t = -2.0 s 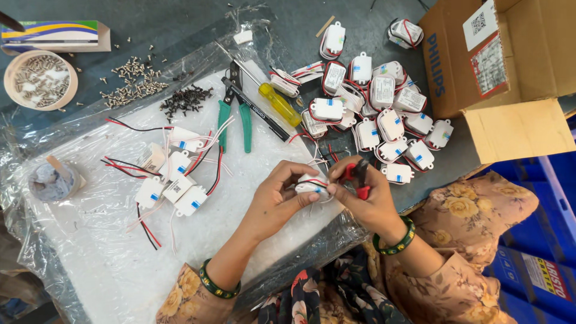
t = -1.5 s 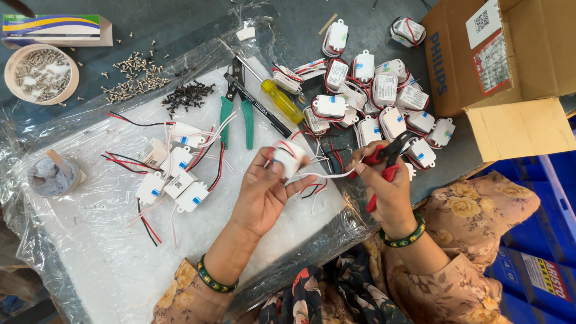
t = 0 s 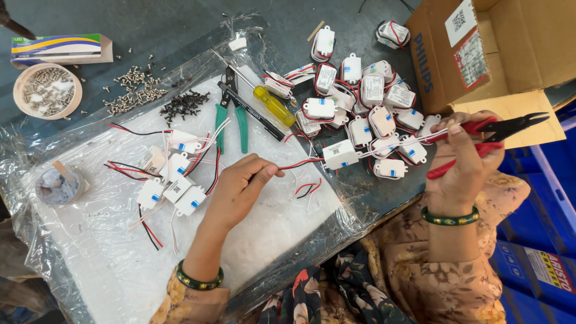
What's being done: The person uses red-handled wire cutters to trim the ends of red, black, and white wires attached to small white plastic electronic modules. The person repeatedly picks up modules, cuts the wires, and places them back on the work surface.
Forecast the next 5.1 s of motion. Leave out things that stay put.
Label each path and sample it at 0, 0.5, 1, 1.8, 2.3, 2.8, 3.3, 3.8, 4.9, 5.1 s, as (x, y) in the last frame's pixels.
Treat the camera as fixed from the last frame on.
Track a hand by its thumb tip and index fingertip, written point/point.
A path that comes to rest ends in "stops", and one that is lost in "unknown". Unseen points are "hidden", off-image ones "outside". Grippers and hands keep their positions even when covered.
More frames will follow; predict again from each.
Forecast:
red-handled wire cutters: (481, 137) (361, 164) (354, 158) (389, 148) (358, 162) (362, 161) (362, 163) (363, 163) (334, 187) (334, 188)
white plastic module with wires: (340, 155) (276, 207) hidden hidden hidden hidden hidden (274, 221) hidden hidden
left hand: (274, 168)/(278, 172) (206, 231)/(198, 222) (318, 193)/(314, 191) (304, 183)/(307, 181) (305, 181)/(310, 180) (296, 174)/(304, 177) (309, 190)/(311, 184) (300, 179)/(313, 189) (304, 179)/(309, 175) (304, 181)/(306, 176)
right hand: (452, 127)/(474, 118) (338, 175)/(342, 162) (328, 166)/(335, 154) (362, 154)/(369, 142) (332, 167)/(332, 156) (335, 162)/(339, 152) (332, 163)/(336, 154) (334, 165)/(339, 155) (330, 199)/(321, 179) (331, 201)/(322, 184)

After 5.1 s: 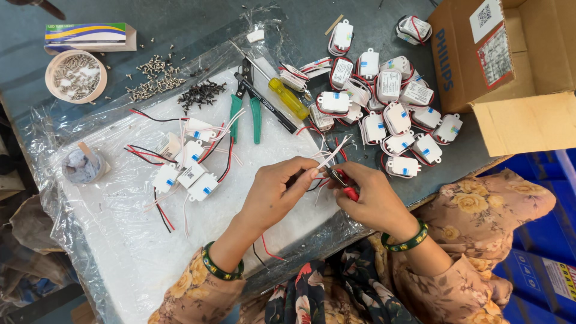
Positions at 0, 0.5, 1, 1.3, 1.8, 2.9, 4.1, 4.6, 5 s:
red-handled wire cutters: (343, 182) (340, 184) (342, 176) (350, 172) (360, 177) (373, 143) (370, 165) (364, 170) (366, 167)
white plastic module with wires: hidden hidden hidden (294, 175) (279, 157) (291, 132) hidden (293, 224) (292, 216)
left hand: (314, 173)/(316, 168) (316, 176)/(317, 171) (307, 162)/(309, 163) (254, 131)/(266, 132) (225, 125)/(233, 122) (326, 169)/(332, 142) (327, 182)/(345, 179) (325, 187)/(338, 194) (332, 193)/(337, 198)
right hand: (340, 194)/(332, 177) (334, 196)/(336, 186) (330, 192)/(337, 187) (331, 193)/(332, 185) (339, 191)/(344, 185) (348, 152)/(349, 144) (349, 178)/(348, 171) stops

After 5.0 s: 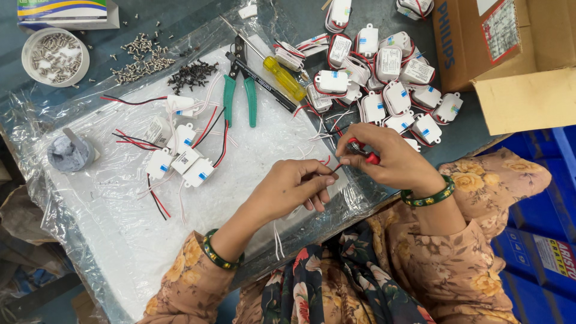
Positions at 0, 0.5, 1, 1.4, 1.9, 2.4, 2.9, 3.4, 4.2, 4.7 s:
red-handled wire cutters: (363, 151) (389, 140) (344, 166) (341, 167) (347, 148) (348, 149) (346, 148) (394, 135) (386, 135) (395, 136)
white plastic module with wires: (287, 203) (285, 192) (283, 189) (282, 187) (280, 185) (206, 166) (222, 146) stops
white plastic module with wires: (332, 82) (332, 82) (332, 82) (332, 82) (332, 82) (332, 82) (332, 82) (367, 70) (308, 129) (295, 121)
left hand: (328, 179)/(334, 184) (310, 154)/(320, 157) (313, 160)/(322, 165) (312, 160)/(320, 167) (294, 134)/(303, 139) (224, 108)/(233, 107) (312, 140)/(306, 104) (353, 96)/(348, 62) (304, 136)/(306, 121) (288, 125)/(293, 115)
right hand: (342, 163)/(344, 152) (371, 148)/(365, 135) (345, 179)/(328, 159) (330, 179)/(334, 171) (327, 161)/(332, 162) (330, 158)/(335, 164) (332, 159)/(335, 163) (366, 136)/(369, 134) (353, 138)/(366, 128) (367, 130)/(383, 121)

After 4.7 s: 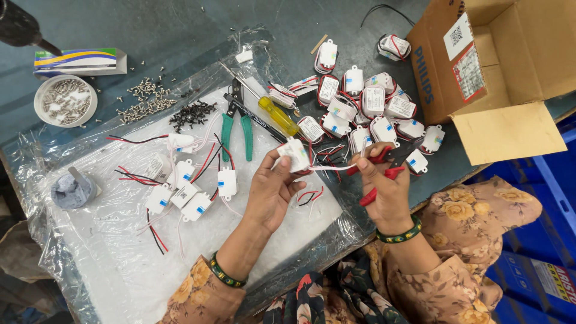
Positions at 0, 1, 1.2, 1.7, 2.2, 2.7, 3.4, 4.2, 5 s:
red-handled wire cutters: (385, 167) (463, 148) (460, 144) (383, 167) (366, 172) (343, 190) (337, 194) (332, 190) (335, 194)
white plastic module with wires: (293, 156) (358, 161) (360, 163) (310, 194) hidden hidden hidden hidden hidden
left hand: (287, 159)/(291, 149) (297, 188)/(298, 186) (298, 197)/(301, 193) (266, 192)/(268, 179) (328, 184)/(327, 177) (314, 179)/(316, 175) (315, 182)/(313, 180) (312, 175)/(309, 174) (310, 177)/(308, 175)
right hand: (360, 162)/(374, 154) (435, 135)/(460, 130) (436, 132)/(459, 127) (357, 171)/(369, 163) (334, 174)/(349, 168) (339, 202)/(330, 188) (325, 211)/(328, 200) (322, 210)/(320, 205) (325, 209)/(324, 199)

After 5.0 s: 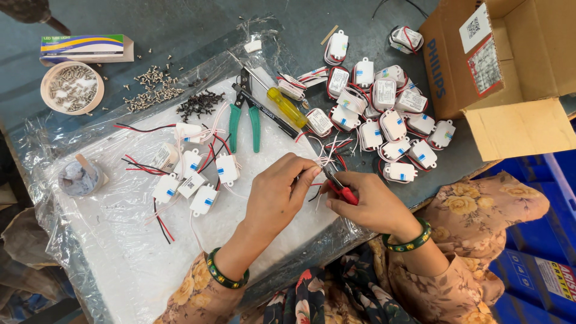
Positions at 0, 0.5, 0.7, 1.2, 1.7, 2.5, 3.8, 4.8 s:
red-handled wire cutters: (339, 188) (339, 187) (345, 175) (332, 194) (355, 169) (372, 167) (342, 185) (349, 169)
white plastic module with wires: hidden hidden hidden (284, 165) (281, 139) hidden hidden (239, 177)
left hand: (316, 170)/(313, 168) (315, 169)/(313, 167) (307, 158)/(304, 158) (229, 128)/(240, 129) (200, 128)/(174, 108) (320, 177)/(319, 171) (316, 171)/(318, 162) (218, 129)/(228, 131)
right hand: (329, 204)/(328, 193) (324, 199)/(333, 194) (327, 189)/(332, 185) (314, 209)/(312, 206) (336, 176)/(334, 174) (352, 172)/(350, 167) (329, 191)/(327, 176) (332, 177)/(331, 180)

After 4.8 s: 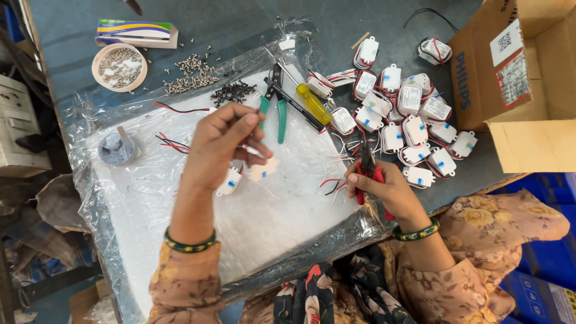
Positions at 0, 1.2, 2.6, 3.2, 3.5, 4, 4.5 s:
red-handled wire cutters: (368, 171) (380, 171) (398, 160) (498, 152) (494, 155) (428, 155) (447, 158)
white plastic module with wires: (262, 168) hidden (232, 155) hidden hidden hidden hidden
white plastic module with wires: (320, 86) (337, 94) (350, 154) (382, 136) (379, 151) (340, 153) hidden
left hand: (249, 119)/(258, 122) (327, 94)/(322, 88) (321, 148)/(323, 148) (287, 130)/(285, 125) (281, 157)/(281, 156) (279, 147)/(273, 123) (379, 179)/(384, 158)
right hand: (352, 177)/(349, 180) (361, 175)/(359, 174) (373, 161)/(379, 148) (487, 140)/(508, 126) (483, 140)/(507, 126) (406, 150)/(416, 132) (420, 154)/(433, 132)

